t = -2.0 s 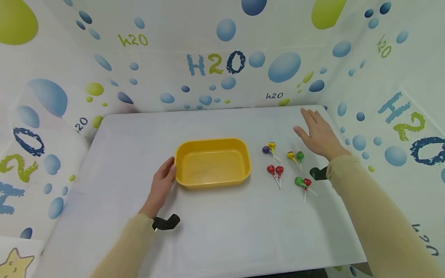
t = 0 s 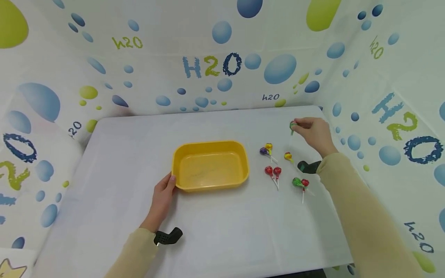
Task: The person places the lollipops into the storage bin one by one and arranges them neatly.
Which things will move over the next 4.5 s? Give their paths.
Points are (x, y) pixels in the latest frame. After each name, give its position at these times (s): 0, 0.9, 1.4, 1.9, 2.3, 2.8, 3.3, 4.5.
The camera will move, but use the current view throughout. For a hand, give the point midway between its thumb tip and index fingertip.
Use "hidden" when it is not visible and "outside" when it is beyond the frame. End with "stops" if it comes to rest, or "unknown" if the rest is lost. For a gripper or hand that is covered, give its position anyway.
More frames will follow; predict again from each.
green lollipop: (293, 126) (186, 170) (182, 167) stops
right hand: (286, 126) (180, 167) (175, 167) (175, 168) (175, 166) (176, 165) (231, 126) (281, 156)

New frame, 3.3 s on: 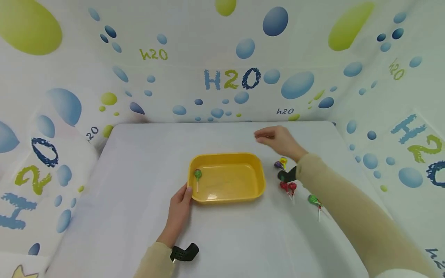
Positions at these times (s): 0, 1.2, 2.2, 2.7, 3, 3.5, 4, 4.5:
yellow lollipop with red top: hidden (304, 171) (260, 143) (210, 162) (206, 169) stops
right hand: (249, 138) (295, 169) (254, 141) (204, 160) (200, 167) (198, 166) stops

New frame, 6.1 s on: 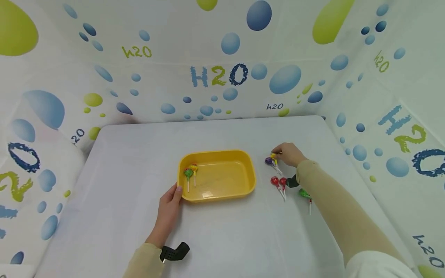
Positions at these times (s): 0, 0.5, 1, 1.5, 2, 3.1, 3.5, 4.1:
yellow lollipop: (274, 157) (274, 144) (228, 148) (203, 174) stops
right hand: (267, 155) (267, 141) (222, 147) (197, 170) (195, 172) (193, 172) (212, 148) (274, 153)

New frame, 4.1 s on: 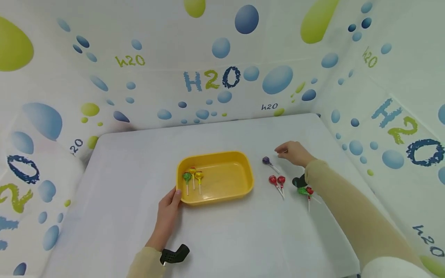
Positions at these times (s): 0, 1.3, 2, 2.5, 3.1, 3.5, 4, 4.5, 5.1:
purple lollipop: (266, 161) (253, 139) (207, 169) stops
right hand: (271, 153) (248, 138) (202, 169) (200, 170) (199, 170) (199, 171) (199, 170) (210, 156) (277, 164)

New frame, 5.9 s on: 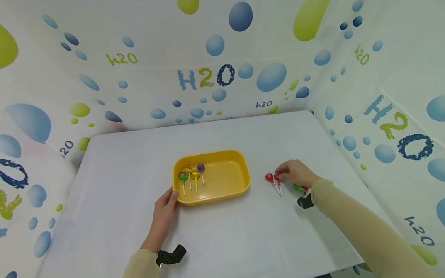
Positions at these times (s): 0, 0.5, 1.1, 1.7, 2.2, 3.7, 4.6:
red lollipop: (277, 178) (263, 144) (212, 173) (208, 175) (207, 175) (208, 171) (208, 171)
right hand: (271, 174) (257, 143) (205, 170) (202, 173) (201, 173) (206, 159) (266, 168)

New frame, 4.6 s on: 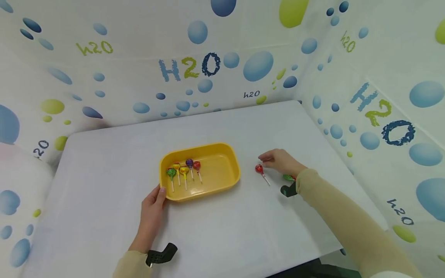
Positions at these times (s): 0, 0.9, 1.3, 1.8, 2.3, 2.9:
red lollipop: (259, 169) (239, 142) (203, 153) (202, 167) (203, 168) hidden
right hand: (255, 161) (232, 143) (198, 152) (197, 166) (196, 167) unknown

